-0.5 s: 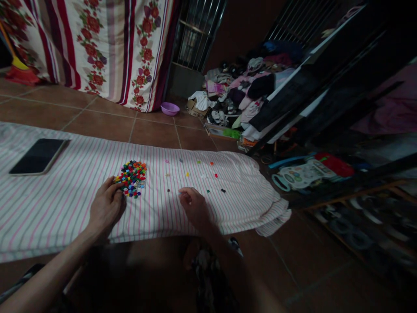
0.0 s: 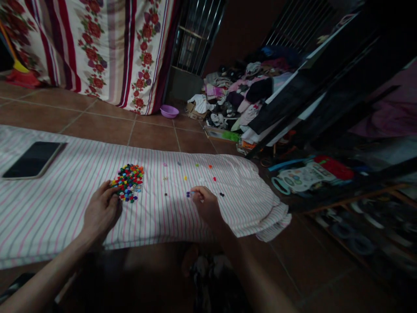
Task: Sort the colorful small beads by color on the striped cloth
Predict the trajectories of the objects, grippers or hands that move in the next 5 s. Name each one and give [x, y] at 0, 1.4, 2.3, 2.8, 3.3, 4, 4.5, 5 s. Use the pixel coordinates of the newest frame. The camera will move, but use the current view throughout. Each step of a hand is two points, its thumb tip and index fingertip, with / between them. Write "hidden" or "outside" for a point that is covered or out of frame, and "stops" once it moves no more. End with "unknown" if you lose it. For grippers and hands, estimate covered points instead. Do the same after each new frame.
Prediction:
light blue bead: hidden [218, 170] [225, 178] stops
left hand: [116, 193]/[121, 190] [115, 194]/[117, 189] [115, 195]/[118, 190] [115, 194]/[117, 190] [113, 194]/[117, 188] [107, 197]/[113, 183] [106, 192]/[114, 185] [108, 192]/[116, 185]
right hand: [197, 195]/[191, 193] [222, 173]/[218, 171] [228, 182]/[224, 179] [228, 182]/[224, 178] [230, 179]/[228, 176] [146, 206]/[140, 206] [129, 201]/[128, 197] [126, 201]/[127, 196]

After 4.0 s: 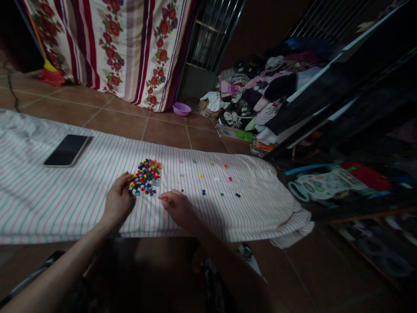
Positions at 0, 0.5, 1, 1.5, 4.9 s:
dark blue bead: hidden hidden hidden [154, 189] [206, 194]
right hand: [164, 201]/[158, 200] [147, 194]/[147, 191] [145, 194]/[145, 190] [155, 192]/[153, 189] [156, 195]/[154, 191]

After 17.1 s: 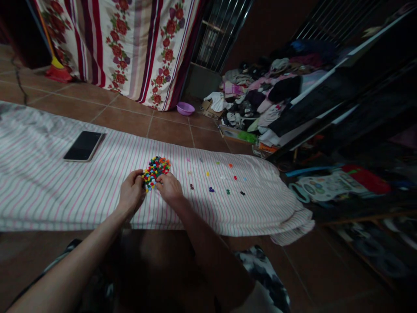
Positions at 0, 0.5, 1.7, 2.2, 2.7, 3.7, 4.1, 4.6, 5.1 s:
brown bead: hidden hidden [157, 181] [192, 184] stops
dark blue bead: hidden hidden hidden hidden hidden hidden hidden [162, 174] [175, 179]
right hand: [157, 183]/[156, 182] [155, 184]/[154, 182] [157, 185]/[157, 182] [195, 185]/[191, 182] [196, 189]/[191, 184] [190, 182]/[185, 179] [164, 177]/[162, 173] [162, 177]/[160, 174] [176, 183]/[172, 179]

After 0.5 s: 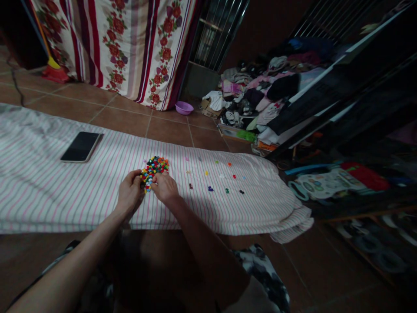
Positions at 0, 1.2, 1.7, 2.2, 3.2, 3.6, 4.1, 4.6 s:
brown bead: hidden [155, 181] [191, 183] stops
dark blue bead: hidden hidden hidden hidden hidden hidden [160, 174] [173, 179]
right hand: [153, 184]/[152, 182] [155, 185]/[155, 181] [193, 184]/[189, 181] [195, 188]/[190, 184] [188, 182]/[183, 179] [163, 177]/[160, 173] [160, 176]/[158, 174] [174, 182]/[170, 179]

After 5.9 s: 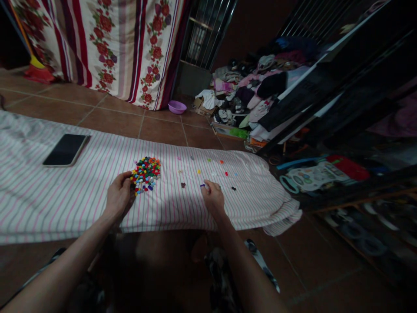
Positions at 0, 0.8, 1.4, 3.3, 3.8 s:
dark blue bead: hidden hidden [150, 187] [204, 186] [204, 186]
right hand: [205, 188]/[203, 183] [191, 185]/[187, 184] [152, 189]/[149, 188] [207, 187]/[203, 185] [208, 187]/[203, 186]

